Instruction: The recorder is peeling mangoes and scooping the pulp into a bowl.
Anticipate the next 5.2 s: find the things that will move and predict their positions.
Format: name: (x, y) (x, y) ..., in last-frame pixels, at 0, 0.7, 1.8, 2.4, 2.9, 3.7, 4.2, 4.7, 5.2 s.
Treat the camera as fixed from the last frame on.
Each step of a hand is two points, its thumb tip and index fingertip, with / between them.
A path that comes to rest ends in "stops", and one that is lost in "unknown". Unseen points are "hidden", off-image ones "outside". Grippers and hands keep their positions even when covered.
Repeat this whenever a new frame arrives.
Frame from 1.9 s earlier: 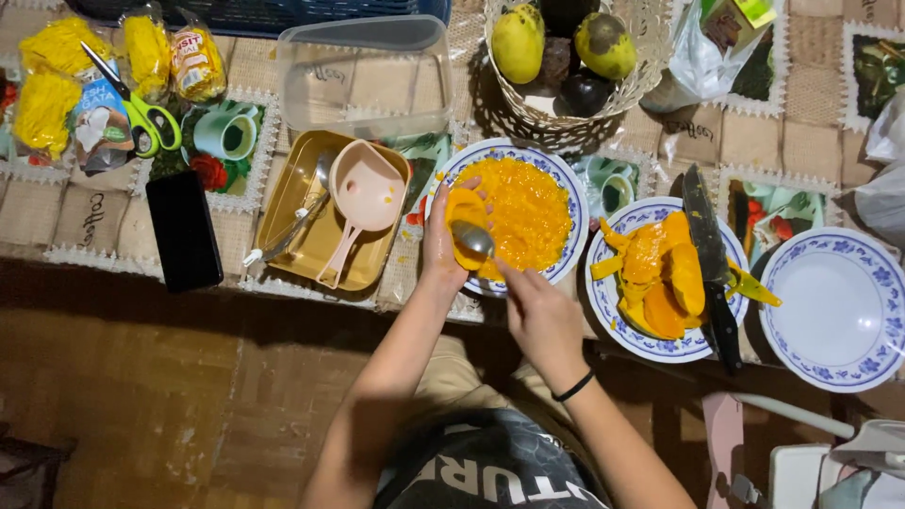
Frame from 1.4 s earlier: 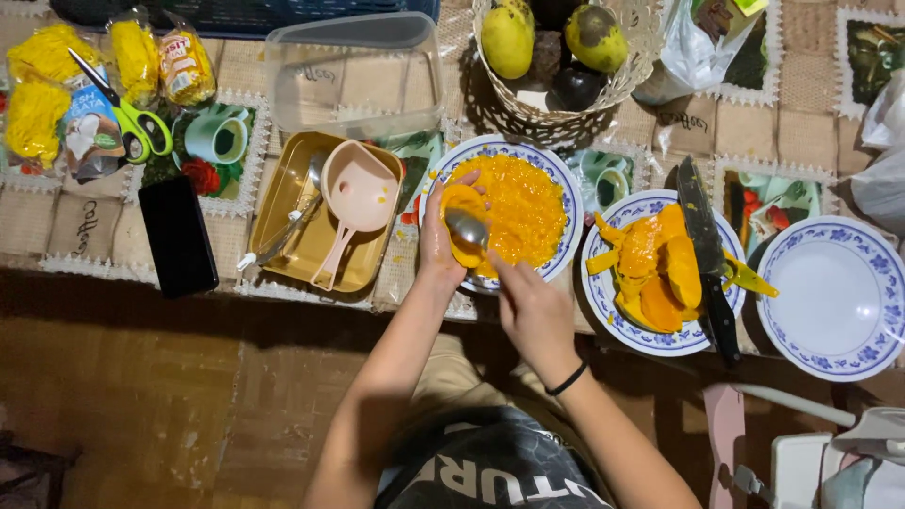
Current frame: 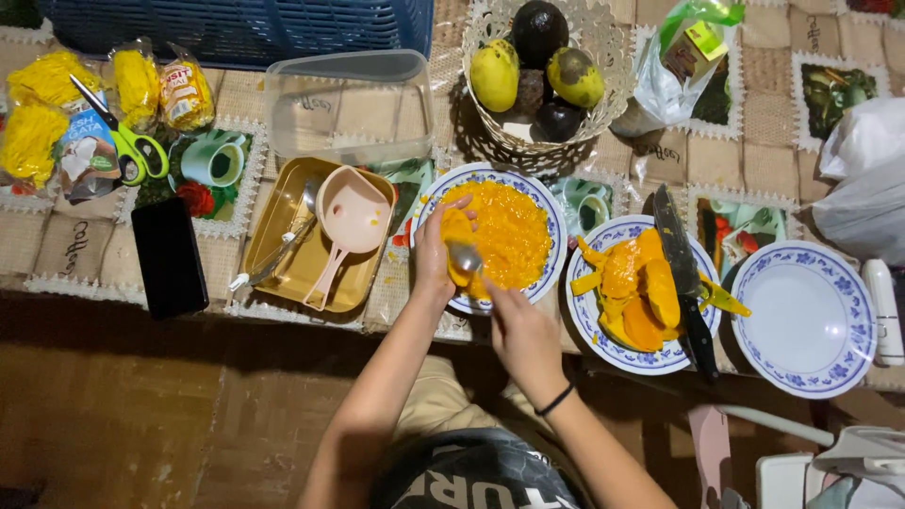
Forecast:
metal spoon: (484, 279) (498, 266) (485, 276) (482, 272) (491, 262) (543, 275) (535, 276) (505, 268) (512, 253)
mango half with skin: (458, 245) (461, 245) (458, 244) (458, 251) (460, 253) (461, 235) (456, 237) (448, 242) (437, 251)
left hand: (439, 204)/(466, 199) (443, 203)/(468, 201) (439, 204)/(466, 201) (436, 205)/(470, 200) (439, 203)/(469, 199) (487, 181)/(501, 165) (442, 200)/(475, 209) (450, 195)/(480, 212) (447, 217)/(461, 225)
right hand: (499, 314)/(492, 278) (511, 306)/(500, 269) (497, 314)/(486, 276) (492, 306)/(486, 270) (500, 304)/(492, 265) (551, 296)/(546, 277) (544, 291)/(542, 280) (517, 271)/(518, 268) (521, 257)/(528, 258)

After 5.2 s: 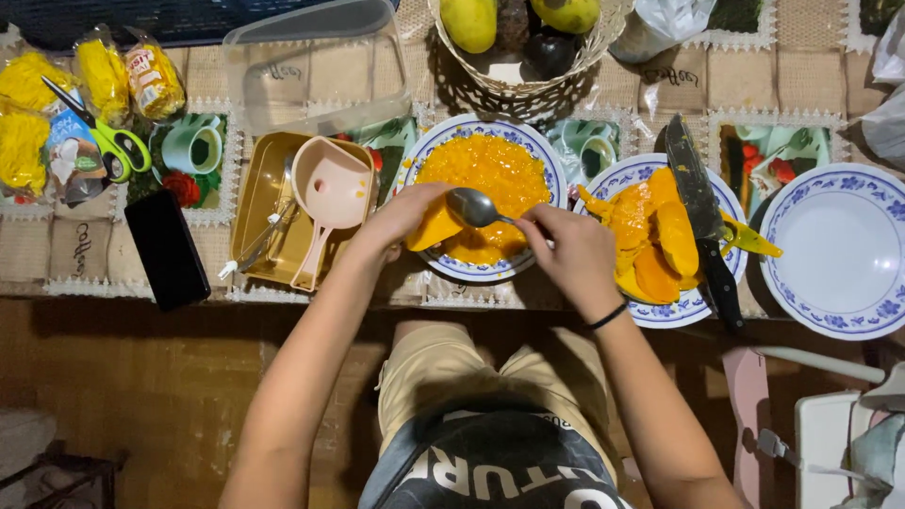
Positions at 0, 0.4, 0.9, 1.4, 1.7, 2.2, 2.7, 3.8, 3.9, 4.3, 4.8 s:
metal spoon: (511, 221) (517, 225) (517, 231) (525, 238) (510, 230) (527, 229) (532, 232) (512, 242) stops
mango half with skin: (436, 222) (439, 225) (447, 224) (452, 225) (443, 234) (453, 234) (449, 237) stops
left hand: (442, 185)/(460, 192) (445, 196)/(463, 200) (447, 195)/(462, 195) (447, 199)/(462, 199) (451, 200)/(467, 202) (455, 213)/(466, 217) (449, 215)/(460, 225) (449, 216)/(454, 230) (448, 218)/(453, 233) (446, 212)/(457, 229) (447, 210)/(459, 224)
right hand: (520, 224)/(530, 224) (528, 226)/(537, 227) (526, 228)/(534, 230) (528, 238)/(536, 242) (514, 233)/(532, 235) (529, 234)/(548, 234) (534, 237)/(550, 235) (516, 244)/(538, 247) (525, 241)/(545, 243) stops

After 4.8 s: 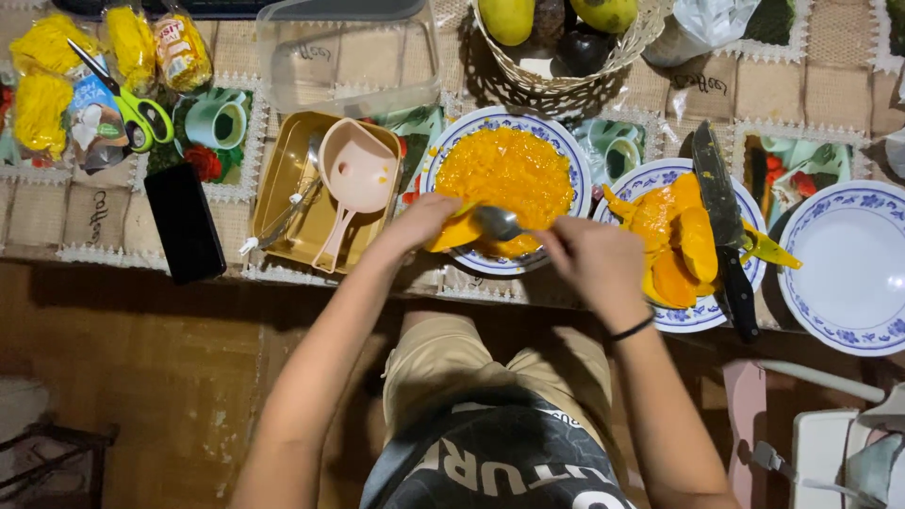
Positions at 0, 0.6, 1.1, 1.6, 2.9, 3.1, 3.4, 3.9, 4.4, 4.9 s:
metal spoon: (534, 233) (538, 229) (532, 235) (532, 235) (554, 225) (533, 215) (540, 219) (542, 226) (561, 198) (503, 247)
mango half with skin: (457, 229) (458, 232) (456, 234) (461, 239) (418, 176) (427, 197) (450, 217) (465, 215) (456, 209) (460, 198)
left hand: (460, 201)/(471, 216) (460, 194)/(473, 214) (459, 185)/(469, 217) (470, 180)/(492, 214) (391, 172)/(418, 142) (402, 190)/(432, 153) (423, 203)/(460, 171) (440, 208)/(463, 171) (405, 187)/(446, 159) (424, 180)/(458, 155)
right hand: (540, 232)/(562, 238) (537, 232)/(554, 234) (537, 237)/(560, 238) (536, 239)/(559, 237) (560, 251)/(563, 229) (539, 242)/(544, 215) (537, 247)/(543, 222) (542, 261)/(555, 249) (561, 236)/(572, 208) (519, 297)/(518, 265)

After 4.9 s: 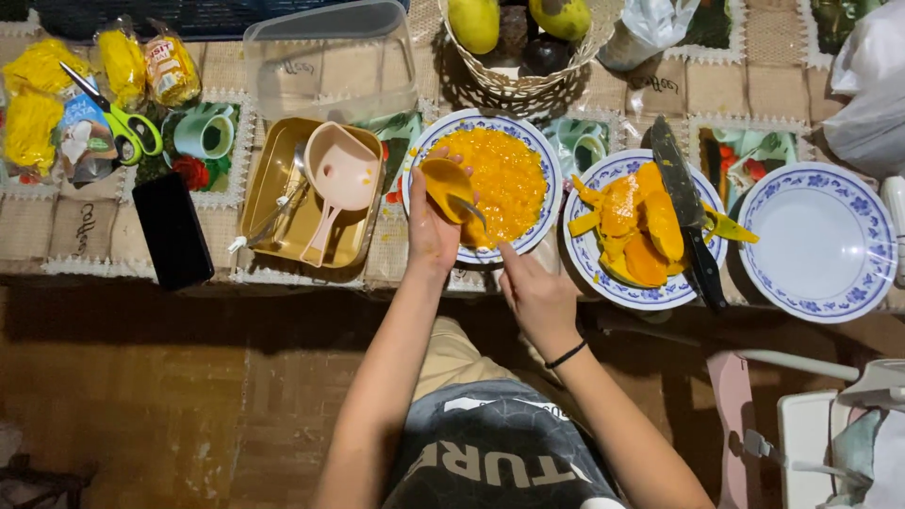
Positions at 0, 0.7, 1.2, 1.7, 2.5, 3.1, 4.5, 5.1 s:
metal spoon: (488, 229) (482, 234) (485, 235) (520, 213) (497, 222) (532, 146) (527, 245) (527, 245)
mango half with skin: (445, 188) (443, 186) (446, 173) (406, 181) (399, 186) (408, 206) (534, 211) (604, 224)
left hand: (413, 171)/(442, 151) (406, 165)/(440, 148) (431, 153)/(453, 143) (376, 168)/(392, 145) (380, 186)/(384, 164) (399, 198)/(396, 179) (512, 200)/(506, 189) (564, 176)/(564, 154)
right hand: (506, 275)/(502, 243) (497, 278)/(499, 246) (505, 270)/(503, 242) (530, 209)/(533, 219) (519, 256)/(519, 252) (561, 145)/(555, 141) (599, 270)/(605, 258) (647, 266)/(649, 253)

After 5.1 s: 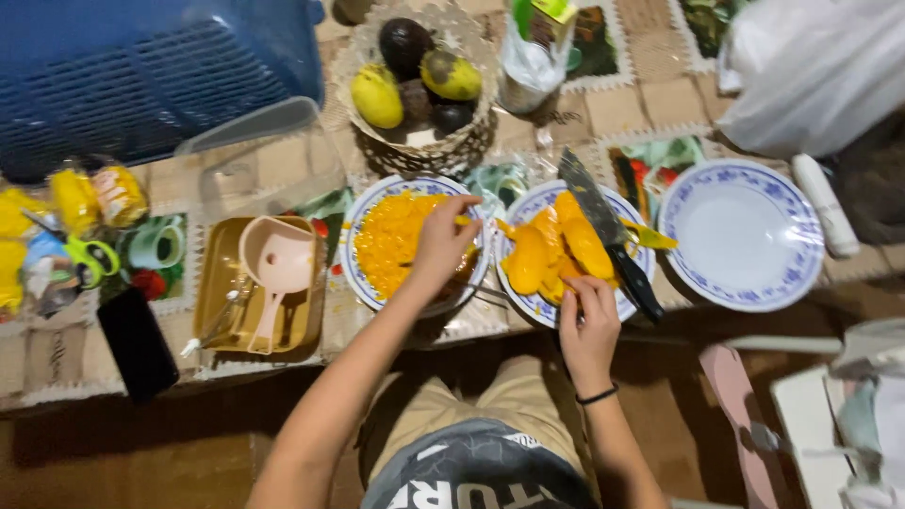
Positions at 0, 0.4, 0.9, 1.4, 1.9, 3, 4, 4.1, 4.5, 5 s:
whole yellow-green mango: (376, 96) (379, 104) (405, 129) (367, 188) (349, 257) (431, 287) (443, 306) (443, 309) (446, 296) (469, 275)
left hand: (480, 222)/(477, 202) (392, 124)/(368, 92) (421, 156)/(394, 100) (344, 189)/(367, 165) (344, 250)/(370, 235) (432, 319)/(396, 259) (431, 307)/(441, 266) (438, 318)/(445, 268) (401, 282)/(442, 255) (440, 252)/(475, 248)
right hand: (569, 294)/(569, 281) (539, 252)/(537, 237) (527, 235)/(525, 221) (497, 248)/(494, 237) (488, 293)/(483, 279) (447, 294)/(439, 262) (476, 333)/(483, 300) (467, 335)/(474, 300) (579, 292)/(589, 277) (599, 273)/(616, 237)

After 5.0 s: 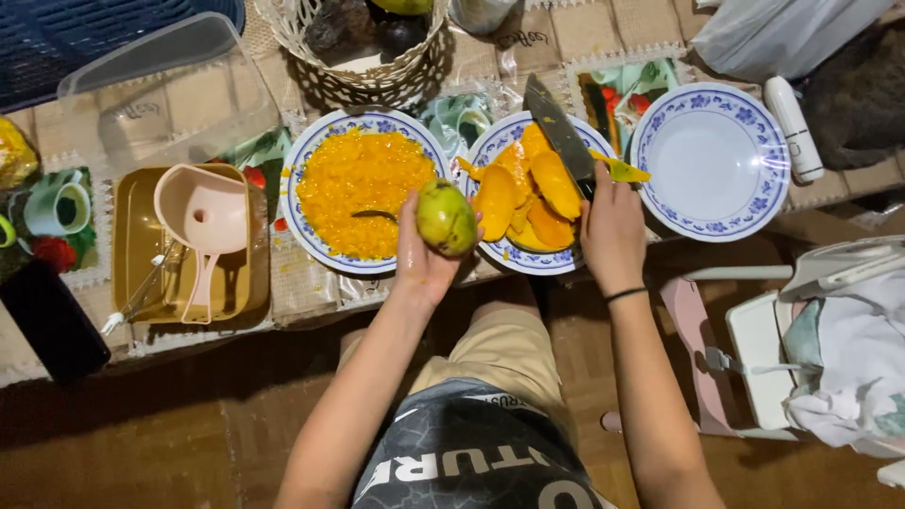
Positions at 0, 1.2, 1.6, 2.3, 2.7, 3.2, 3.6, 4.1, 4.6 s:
whole yellow-green mango: (445, 218) (434, 191) (435, 192) (398, 191) (399, 206) (374, 218) (373, 219) (393, 186) (412, 199)
large black-handled knife: (580, 167) (449, 254) (412, 235) (416, 244) (414, 241) (403, 241) (404, 226) (442, 209) (464, 202)
left hand: (410, 194)/(449, 188) (391, 170)/(435, 164) (393, 171)/(430, 167) (362, 171)/(395, 162) (365, 179)/(402, 171) (338, 191)/(375, 176) (337, 189)/(383, 173) (395, 181)/(380, 155) (412, 199)/(414, 188)
right hand: (582, 205)/(601, 165) (485, 296)/(479, 257) (453, 279)/(447, 239) (466, 279)/(455, 240) (463, 275)/(451, 236) (450, 277)/(439, 236) (448, 266)/(437, 224) (471, 254)/(467, 212) (491, 244)/(489, 202)

